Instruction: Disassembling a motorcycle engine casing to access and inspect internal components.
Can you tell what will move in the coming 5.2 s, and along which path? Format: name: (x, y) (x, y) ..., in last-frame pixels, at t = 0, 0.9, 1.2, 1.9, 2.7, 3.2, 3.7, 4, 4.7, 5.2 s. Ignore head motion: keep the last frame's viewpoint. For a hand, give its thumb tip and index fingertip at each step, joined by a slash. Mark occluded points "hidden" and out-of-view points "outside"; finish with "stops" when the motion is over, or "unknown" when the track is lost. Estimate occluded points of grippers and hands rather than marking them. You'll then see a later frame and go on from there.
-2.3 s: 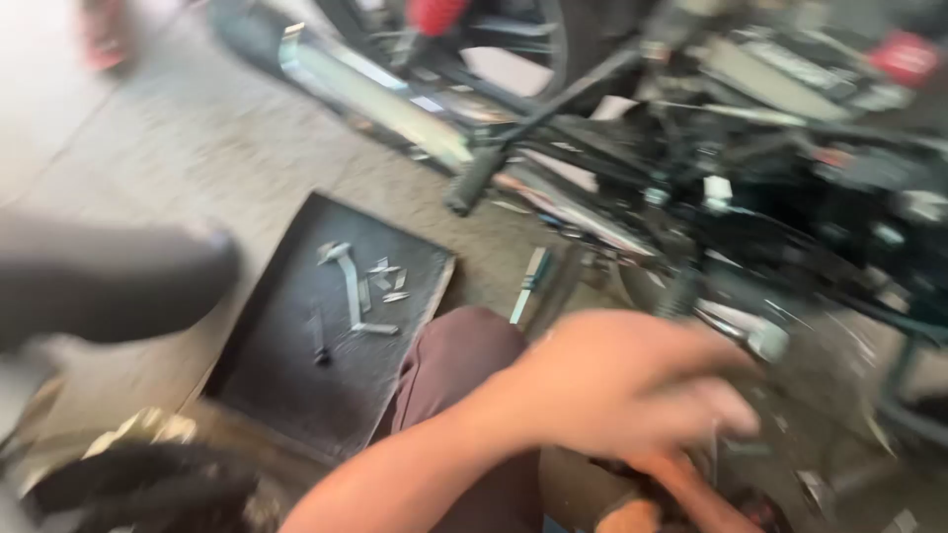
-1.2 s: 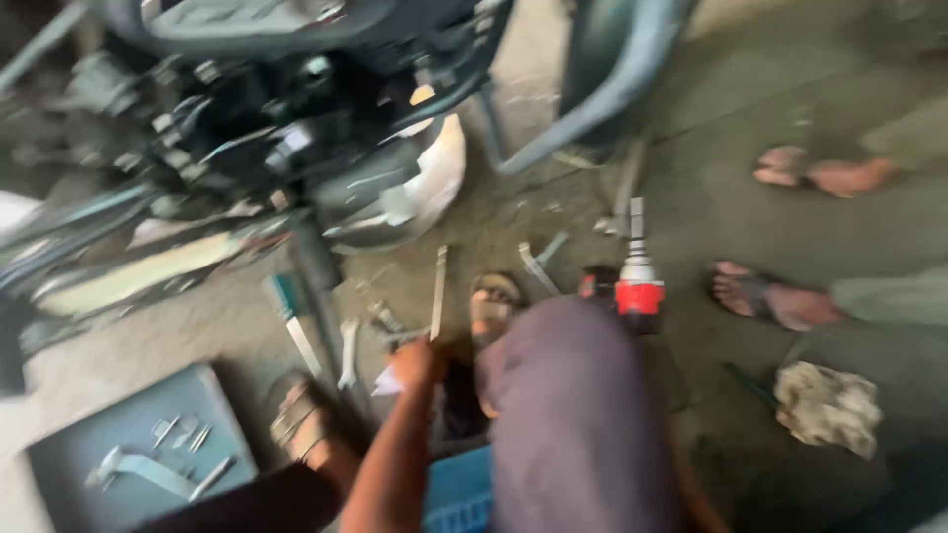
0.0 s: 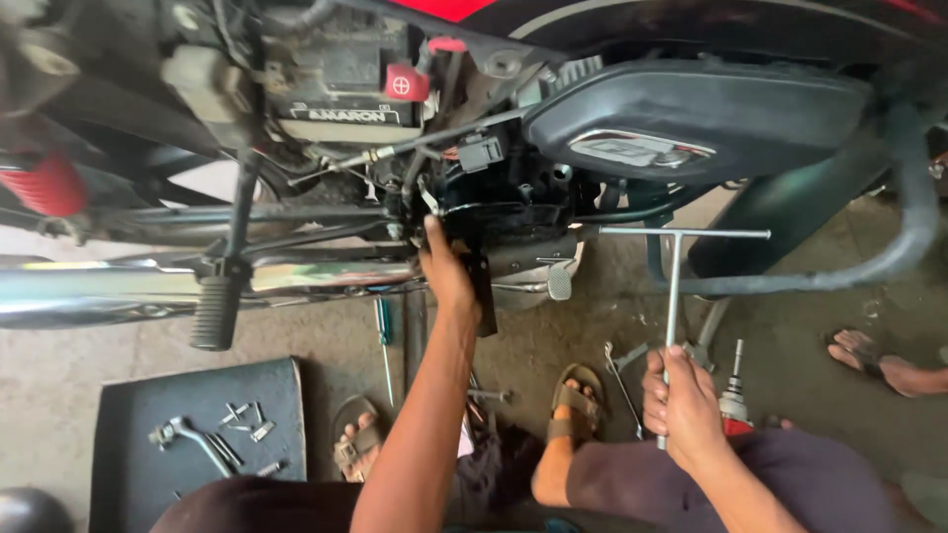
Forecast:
metal T-handle socket wrench: (674, 303) (692, 290) (671, 300) (652, 301) (477, 412) stops
round metal drain pan: (526, 281) (526, 281) (526, 281) (526, 281) (526, 281) (538, 290) (543, 295) (555, 291) (541, 284) (547, 278)
left hand: (431, 227)/(454, 233) (454, 221)/(426, 225) (459, 224)/(436, 220) (457, 222)/(436, 221) (441, 264)/(443, 239) (412, 285)/(416, 266) (410, 290)/(422, 271) (430, 309)/(439, 305) (487, 282)/(488, 277) (505, 284)/(490, 263)
right hand: (672, 353)/(653, 372) (677, 319)/(661, 345) (665, 323)/(652, 352) (661, 322)/(649, 352) (544, 339)/(545, 333) (540, 305)/(545, 294) (560, 308)/(565, 298) (569, 301)/(573, 291) (572, 291)/(565, 285) (576, 285)/(572, 277)

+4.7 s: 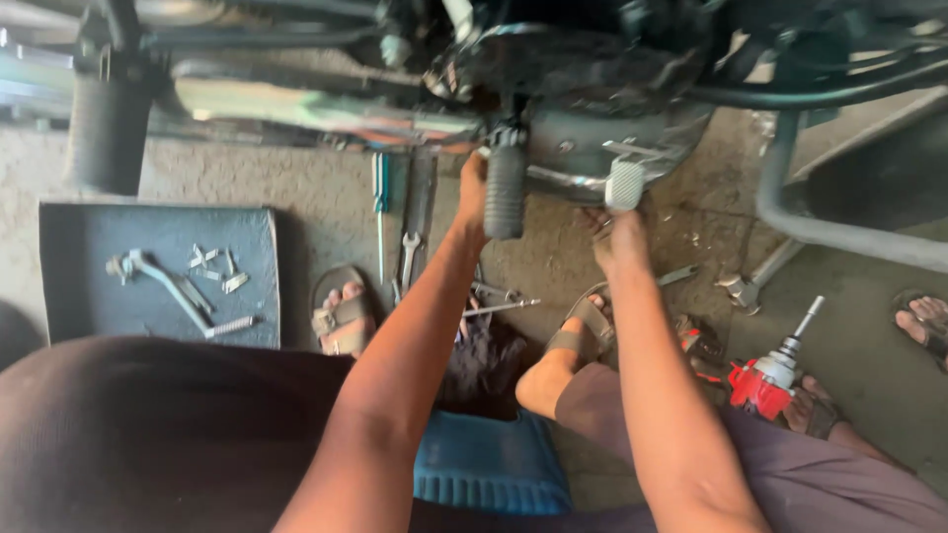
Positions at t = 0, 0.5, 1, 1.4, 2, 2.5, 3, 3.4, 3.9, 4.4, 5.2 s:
round metal drain pan: (578, 175) (476, 205) (449, 196) (430, 195) (500, 204) (515, 204) (498, 193) (488, 197) (501, 195) (520, 173) (537, 157)
left hand: (508, 161)/(510, 154) (530, 168)/(517, 136) (539, 177)/(524, 138) (535, 177)/(516, 139) (493, 272)/(491, 242) (474, 299)/(474, 272) (492, 291)/(494, 265) (494, 292)/(495, 268) (492, 296)/(495, 272) (497, 297)/(498, 276) (483, 275)/(484, 259)
right hand: (614, 192)/(606, 183) (621, 185)/(618, 174) (617, 190)/(618, 180) (612, 190)/(611, 177) (619, 179)/(609, 168) (630, 173)/(613, 168) (621, 179)/(605, 170) (603, 175)/(597, 167) (617, 172)/(606, 165) (645, 170)/(625, 161) (663, 174)/(644, 167)

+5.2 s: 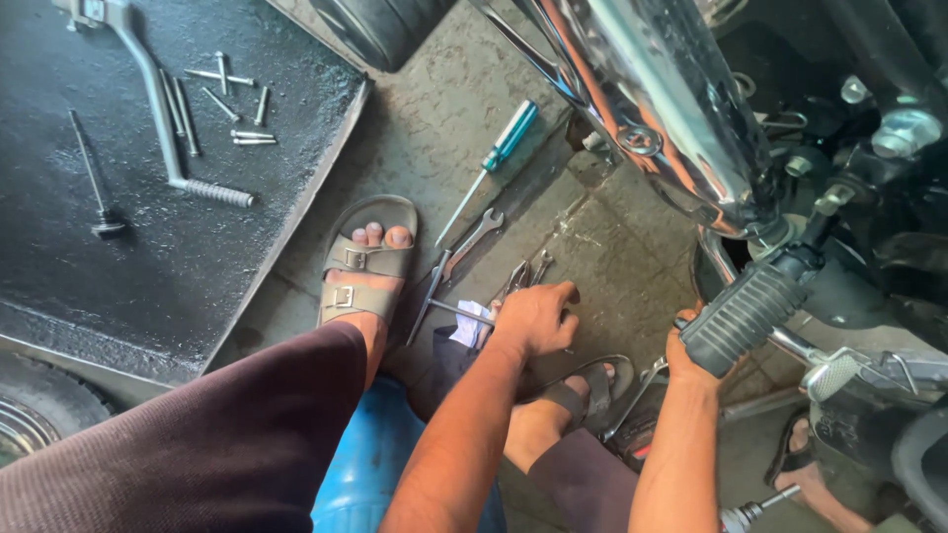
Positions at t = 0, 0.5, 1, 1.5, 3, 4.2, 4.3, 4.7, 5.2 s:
round metal drain pan: (770, 289) (735, 300) (752, 300) (726, 286) (692, 269) (697, 269) (701, 268) (705, 265) (710, 272)
left hand: (570, 321)/(570, 301) (563, 315)/(563, 297) (563, 312)/(562, 293) (574, 318)/(574, 299) outside unknown
right hand: (748, 320)/(737, 305) (716, 310)/(711, 304) (717, 308)/(708, 298) (707, 303)/(710, 291) (690, 296)/(690, 286) (695, 292)/(693, 282) (695, 290)/(693, 280) (700, 291)/(703, 281) (704, 298)/(703, 286)

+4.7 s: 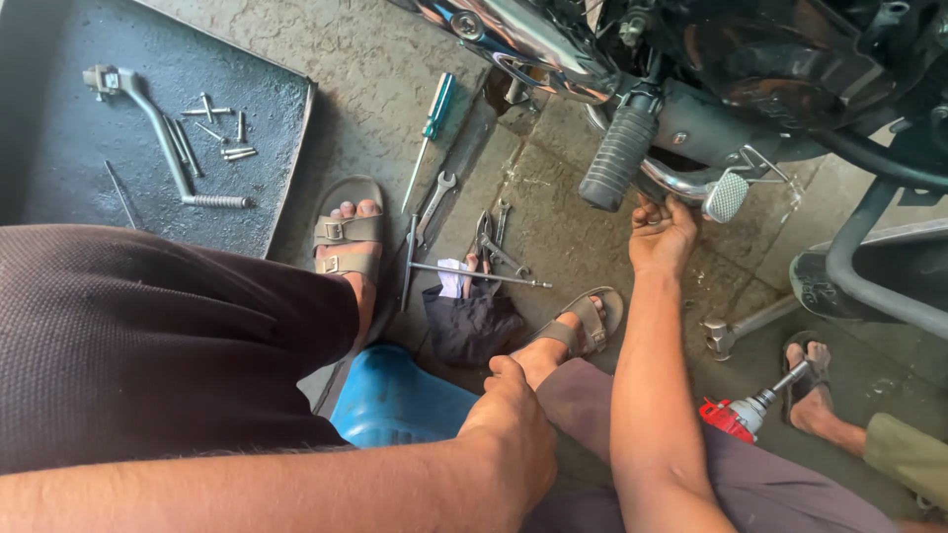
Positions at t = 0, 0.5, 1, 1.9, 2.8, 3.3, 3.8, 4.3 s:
round metal drain pan: (674, 167) (679, 173) (675, 177) (666, 176) (654, 190) (664, 194) (667, 206) (678, 190)
dark cloth rag with white patch: (472, 318) (472, 318) (472, 318) (472, 318) (472, 318) (472, 318) (472, 318) (498, 357)
left hand: (485, 512)/(499, 449) (489, 520)/(496, 467) (486, 528)/(495, 469) (531, 249)/(533, 222) (576, 149)/(556, 111) (570, 152)/(567, 146) (540, 207)/(532, 189) (486, 359)/(486, 347)
right hand: (674, 195)/(679, 184) (680, 199)/(679, 189) (676, 204)/(678, 194) (666, 204)/(660, 195) (653, 221)/(661, 207) (646, 228)/(637, 225) (641, 224)/(632, 220) (518, 312)/(517, 317)

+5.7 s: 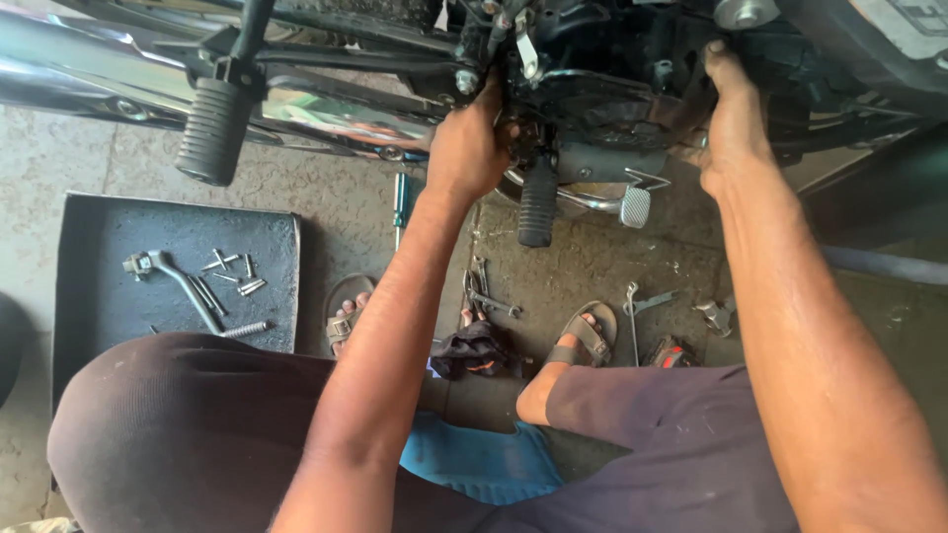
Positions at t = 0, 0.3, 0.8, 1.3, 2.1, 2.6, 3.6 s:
left hand: (510, 131)/(495, 61) (511, 127)/(493, 67) (512, 131)/(496, 49) (514, 137)/(501, 56) (511, 129)/(500, 57) (509, 129)/(499, 57) (552, 181)/(560, 156)
right hand: (715, 46)/(684, 72) (714, 55)/(686, 78) (714, 57)/(686, 67) (714, 62)/(684, 69) (713, 57)/(685, 69) (711, 60)/(679, 68) (657, 155)/(654, 148)

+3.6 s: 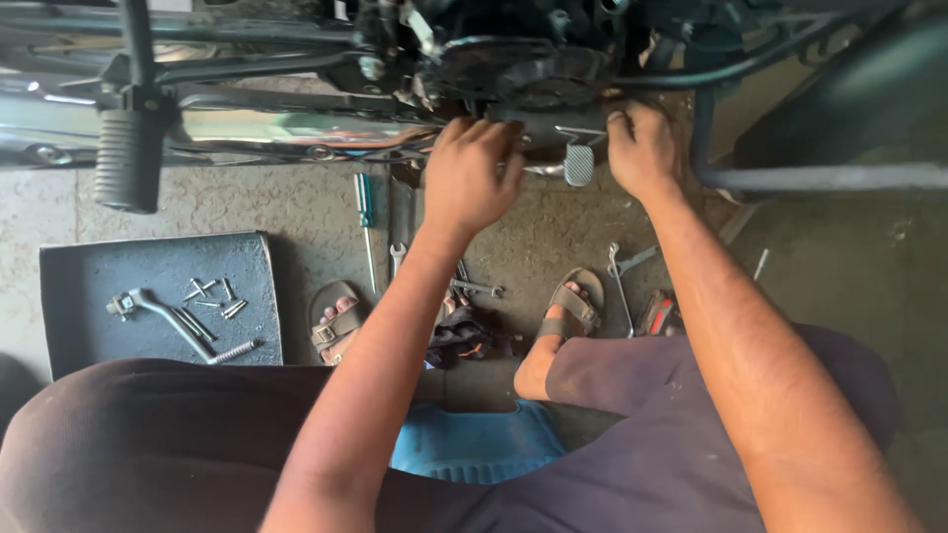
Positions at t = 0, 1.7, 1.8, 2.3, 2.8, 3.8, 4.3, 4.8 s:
left hand: (503, 150)/(507, 123) (444, 117)/(431, 73) (445, 119)/(424, 62) (445, 111)/(425, 45) (450, 117)/(418, 40) (451, 118)/(435, 57) (448, 45)/(441, 59) outside
right hand: (614, 111)/(612, 106) (612, 9)/(591, 21) (616, 5)/(597, 16) outside/(603, 7) (642, 21)/(633, 27) (644, 56)/(616, 49) (633, 78)/(626, 68) (613, 97)/(612, 82)

